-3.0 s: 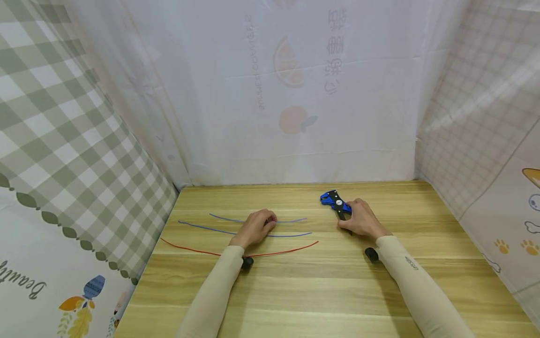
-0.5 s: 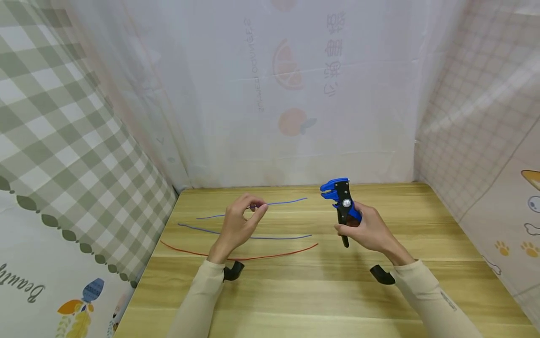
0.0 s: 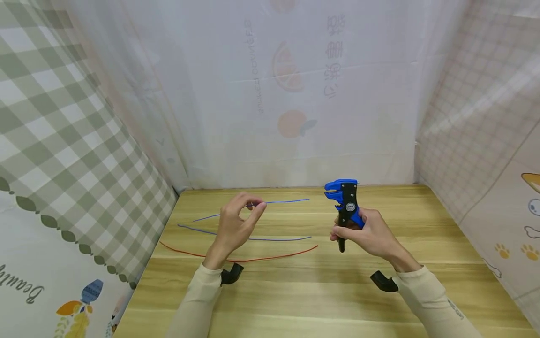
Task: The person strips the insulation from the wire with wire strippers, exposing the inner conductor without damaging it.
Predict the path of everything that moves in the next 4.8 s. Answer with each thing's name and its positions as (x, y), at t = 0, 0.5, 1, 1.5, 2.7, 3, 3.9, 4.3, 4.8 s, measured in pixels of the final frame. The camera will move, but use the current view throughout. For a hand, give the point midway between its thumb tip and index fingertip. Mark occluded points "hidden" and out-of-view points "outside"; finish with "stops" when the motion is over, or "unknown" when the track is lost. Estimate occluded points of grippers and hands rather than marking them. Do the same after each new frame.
blue and black wire stripper: (349, 208) (349, 212) (350, 215) (351, 219) (344, 220) stops

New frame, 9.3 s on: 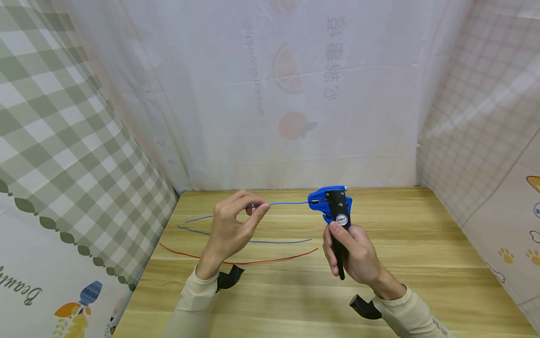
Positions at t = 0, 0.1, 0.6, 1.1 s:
short blue wire: (252, 207) (252, 207) (252, 206) (241, 205)

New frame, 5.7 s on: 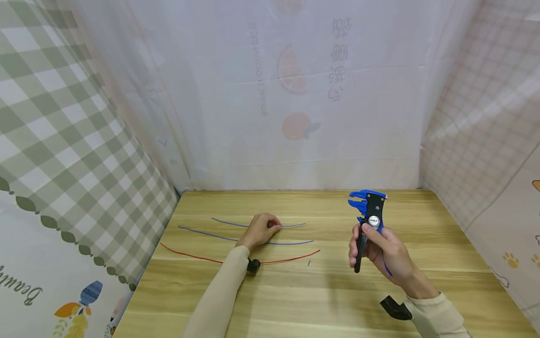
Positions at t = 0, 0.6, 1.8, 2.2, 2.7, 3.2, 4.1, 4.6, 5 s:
left hand: (286, 229) (285, 229) (282, 226) (279, 235) (279, 242) (277, 246) (277, 247) (275, 239) (273, 232)

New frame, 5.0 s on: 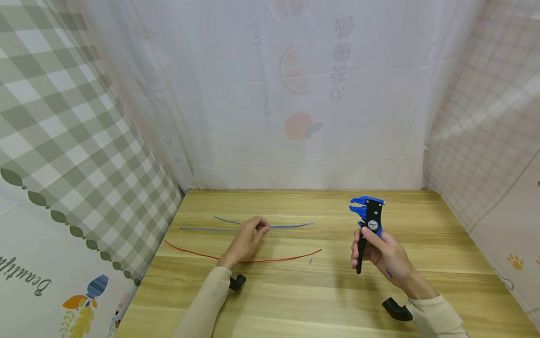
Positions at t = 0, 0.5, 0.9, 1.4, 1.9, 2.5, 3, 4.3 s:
blue and black wire stripper: (372, 226) (372, 226) (370, 228) (368, 229) (366, 233) (360, 234) stops
long blue wire: (248, 229) (250, 222) (252, 216) (254, 211) (253, 210) (252, 211) (254, 211) (258, 212)
left hand: (274, 231) (274, 223) (273, 218) (272, 215) (270, 213) (270, 214) (273, 215) (281, 216)
right hand: (368, 238) (367, 238) (365, 239) (363, 241) (359, 246) (353, 248) stops

